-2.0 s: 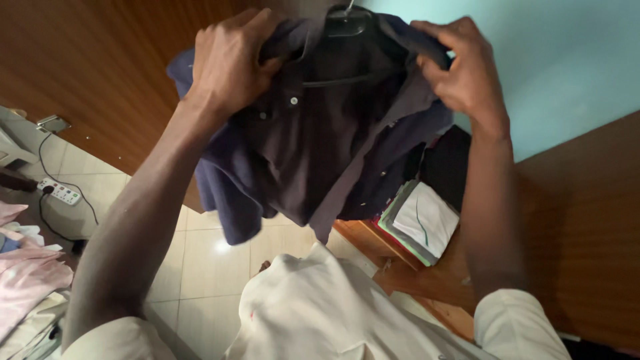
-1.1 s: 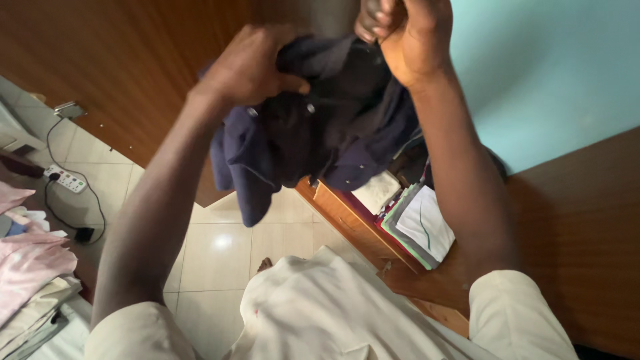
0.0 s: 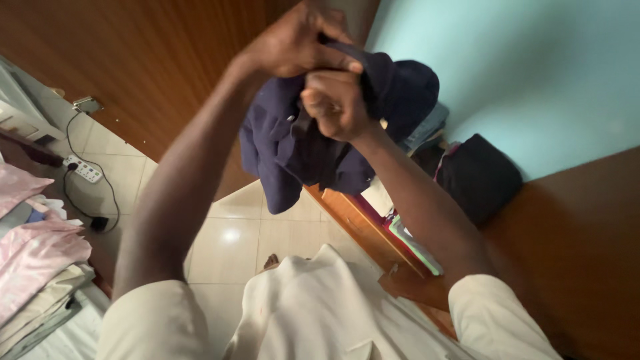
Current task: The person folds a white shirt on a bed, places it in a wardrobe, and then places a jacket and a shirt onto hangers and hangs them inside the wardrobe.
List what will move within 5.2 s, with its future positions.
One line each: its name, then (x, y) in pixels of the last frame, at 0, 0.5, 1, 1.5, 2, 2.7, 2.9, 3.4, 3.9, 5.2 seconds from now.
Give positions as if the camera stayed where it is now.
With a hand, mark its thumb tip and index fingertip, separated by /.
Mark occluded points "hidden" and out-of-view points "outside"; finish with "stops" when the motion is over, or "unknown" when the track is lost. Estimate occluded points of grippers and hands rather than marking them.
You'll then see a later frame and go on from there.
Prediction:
navy jacket on black hanger: (325, 145) (325, 127) (325, 137) (314, 142) (314, 145) (317, 133) (330, 128) (386, 116) (451, 67) outside
left hand: (349, 58)/(351, 48) (301, 78)/(303, 54) (316, 100)/(297, 72) (325, 89)/(300, 83) (321, 102)/(303, 86) (298, 75)/(287, 50) (319, 85)/(303, 86) (378, 16)/outside outside unknown
right hand: (317, 90)/(325, 105) (366, 17)/(347, 48) (362, 30)/(347, 61) (357, 64)/(357, 51) (380, 79)/(373, 74) (373, 70)/(384, 38) (378, 61)/(389, 25) (465, 29)/outside outside outside

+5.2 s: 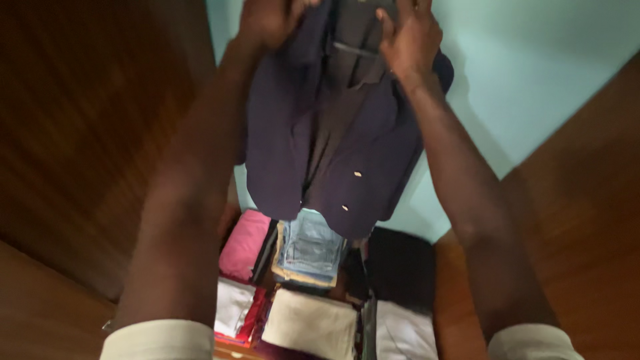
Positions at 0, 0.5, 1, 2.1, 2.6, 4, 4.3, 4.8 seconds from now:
navy jacket on black hanger: (335, 120) (334, 132) (352, 111) (286, 167) (273, 172) (294, 180) (275, 185) (281, 177)
right hand: (379, 11)/outside (381, 19)/outside (388, 16)/outside (310, 30)/(319, 4) (324, 49)/(350, 9) (322, 39)/(344, 12) (335, 61)/(331, 13) (347, 66)/(343, 23)

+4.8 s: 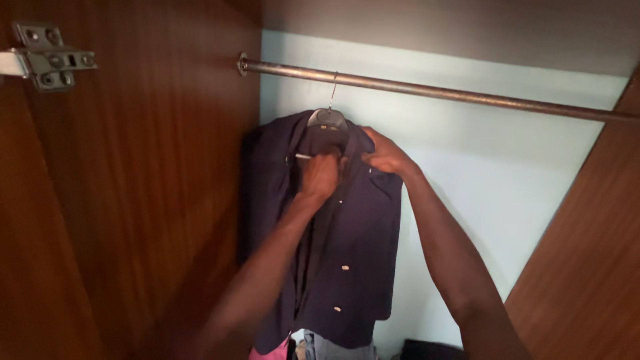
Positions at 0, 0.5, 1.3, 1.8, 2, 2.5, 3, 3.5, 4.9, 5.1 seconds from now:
navy jacket on black hanger: (325, 235) (320, 236) (329, 238) (359, 205) stops
left hand: (345, 158)/(338, 161) (276, 140)/(275, 135) (290, 186)/(268, 166) outside/(265, 339) outside unknown
right hand: (362, 156)/(356, 129) (359, 140)/(367, 137) (369, 178)/(382, 160) (337, 307)/(318, 290) (328, 332)/(301, 319) outside unknown

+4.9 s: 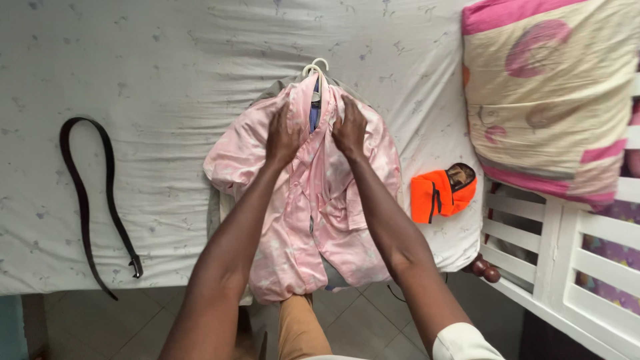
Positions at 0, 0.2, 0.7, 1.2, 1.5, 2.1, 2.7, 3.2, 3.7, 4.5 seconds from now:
pink shirt layered on white hanger: (310, 190) (308, 190) (311, 208) (325, 236) (336, 314) outside outside outside outside outside
left hand: (300, 126)/(283, 101) (291, 122)/(276, 90) (286, 147)/(292, 136) (304, 212)/(296, 203) outside unknown
right hand: (340, 115)/(344, 95) (337, 116)/(342, 96) (331, 143)/(344, 134) (392, 217)/(402, 206) outside unknown

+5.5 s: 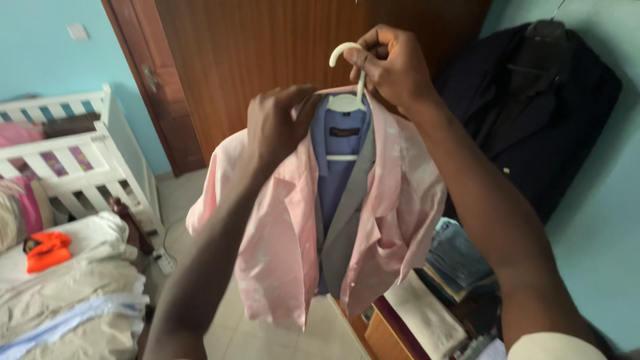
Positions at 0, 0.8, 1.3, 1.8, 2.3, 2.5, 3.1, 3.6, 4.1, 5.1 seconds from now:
pink shirt layered on white hanger: (325, 210) (332, 206) (345, 201) (345, 199) (339, 194) (325, 188) (324, 187) (347, 180) (367, 201) (363, 217)
left hand: (318, 96)/(317, 90) (298, 87)/(293, 79) (327, 102)/(320, 108) (394, 177)/(371, 148) (414, 177)/(400, 164) (347, 113)/(326, 102) (354, 117)/(346, 113) (262, 66)/(264, 79) (262, 106)/(256, 125) (376, 119)/(367, 124)
right hand: (348, 55)/(353, 58) (340, 22)/(351, 33) (355, 17)/(365, 23) (370, 7)/(384, 12) (410, 4)/(419, 9) outside outside/(423, 7) outside outside (420, 44)/(426, 50)

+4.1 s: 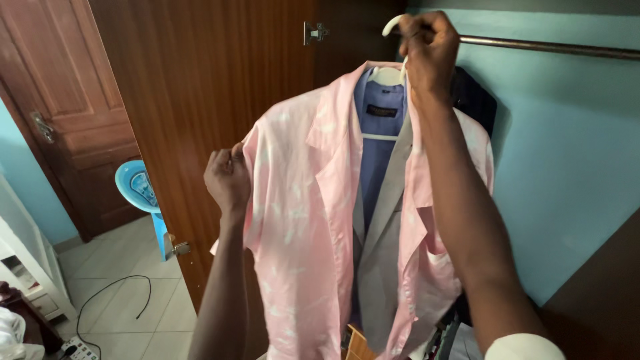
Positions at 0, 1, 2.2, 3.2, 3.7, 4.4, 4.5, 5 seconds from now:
pink shirt layered on white hanger: (360, 215) (358, 231) (439, 208) (443, 183) (439, 181) (429, 179) (431, 176) (433, 169)
left hand: (240, 141)/(234, 160) (355, 142)/(346, 147) (442, 117)/(426, 117) (439, 94)/(434, 90) (438, 95)/(433, 92) (438, 78)/(434, 75) stops
right hand: (399, 17)/(404, 26) (385, 78)/(388, 83) (526, 133)/(523, 123) (543, 111)/(548, 102) (529, 118)/(538, 110) (546, 100)/(551, 92) (548, 98)/(552, 88) (554, 92)/(559, 81)

